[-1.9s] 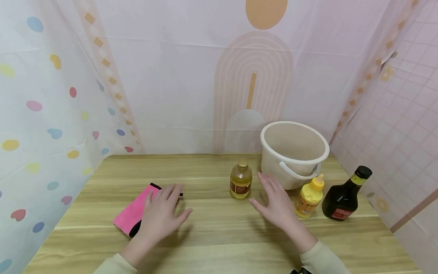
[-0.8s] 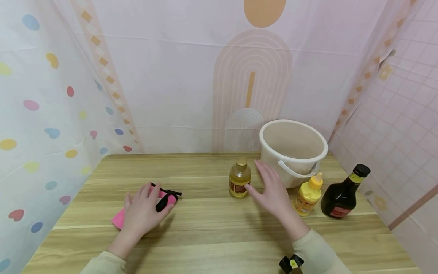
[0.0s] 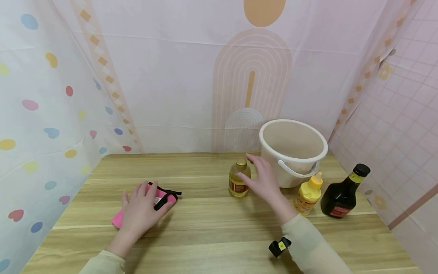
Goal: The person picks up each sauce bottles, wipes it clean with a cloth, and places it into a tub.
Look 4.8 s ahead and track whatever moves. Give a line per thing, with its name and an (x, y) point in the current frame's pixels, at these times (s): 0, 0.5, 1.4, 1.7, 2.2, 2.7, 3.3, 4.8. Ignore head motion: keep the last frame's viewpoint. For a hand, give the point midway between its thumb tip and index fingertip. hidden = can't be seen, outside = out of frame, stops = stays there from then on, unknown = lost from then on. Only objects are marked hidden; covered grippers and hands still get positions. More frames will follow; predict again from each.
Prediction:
pink cloth with black trim: (146, 208) (146, 208) (146, 208) (146, 208) (147, 209) (147, 208) (147, 209) (163, 193)
amber bottle with gold cap: (240, 179) (239, 179) (229, 189) (226, 192) (222, 197) (222, 197) (221, 197) (226, 195)
left hand: (156, 191) (155, 191) (155, 197) (155, 197) (156, 200) (155, 201) (153, 201) (159, 182)
right hand: (232, 164) (230, 163) (217, 174) (215, 177) (211, 181) (211, 181) (211, 182) (216, 180)

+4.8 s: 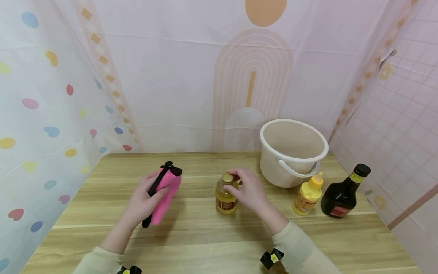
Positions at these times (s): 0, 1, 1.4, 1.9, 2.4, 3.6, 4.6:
pink cloth with black trim: (164, 193) (207, 188) (210, 191) (213, 195) (212, 198) (207, 213) (209, 189)
left hand: (160, 182) (201, 190) (204, 192) (204, 196) (204, 200) (200, 212) (201, 190)

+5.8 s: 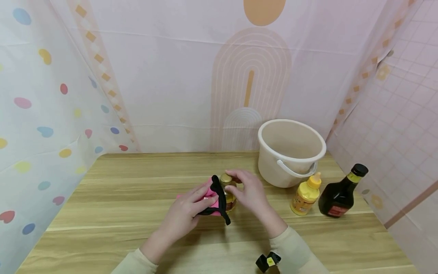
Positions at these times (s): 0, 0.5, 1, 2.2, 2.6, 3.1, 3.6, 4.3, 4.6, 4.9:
pink cloth with black trim: (210, 202) (211, 204) (208, 209) (207, 215) (206, 216) (206, 217) (195, 211) (196, 202) (198, 197) (201, 192)
left hand: (200, 202) (201, 206) (201, 210) (200, 214) (199, 215) (198, 216) (188, 210) (187, 203) (188, 198) (192, 192)

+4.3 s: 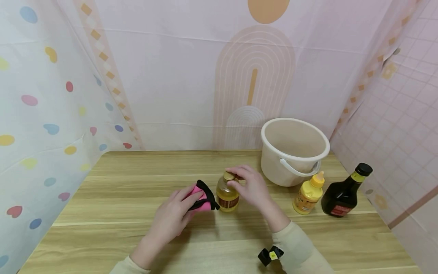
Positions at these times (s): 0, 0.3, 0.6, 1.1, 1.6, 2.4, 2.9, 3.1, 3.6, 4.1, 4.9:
pink cloth with black trim: (199, 199) (201, 194) (204, 190) (209, 184) (213, 188) (218, 191) (218, 192) (217, 192) (216, 193) (212, 203) (209, 209)
left hand: (190, 201) (191, 196) (195, 190) (199, 183) (204, 189) (213, 191) (214, 191) (212, 193) (209, 195) (206, 198) (204, 202)

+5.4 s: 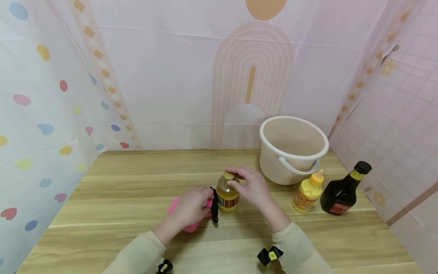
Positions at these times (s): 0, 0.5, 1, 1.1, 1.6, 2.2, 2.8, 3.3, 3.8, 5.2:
pink cloth with black trim: (202, 209) (206, 189) (213, 192) (213, 192) (213, 194) (209, 202) (208, 210) (207, 213) (208, 215) (197, 203)
left hand: (200, 204) (204, 182) (210, 188) (210, 188) (208, 190) (205, 195) (205, 200) (204, 202) (203, 204) (196, 192)

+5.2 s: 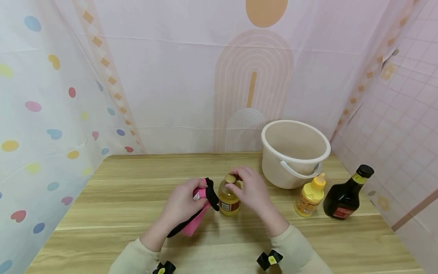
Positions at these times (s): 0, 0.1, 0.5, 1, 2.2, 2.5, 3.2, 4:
pink cloth with black trim: (199, 205) (200, 203) (205, 195) (209, 192) (213, 202) (211, 208) (210, 211) (210, 218)
left hand: (199, 195) (200, 193) (205, 186) (209, 184) (209, 191) (207, 194) (206, 197) (205, 204)

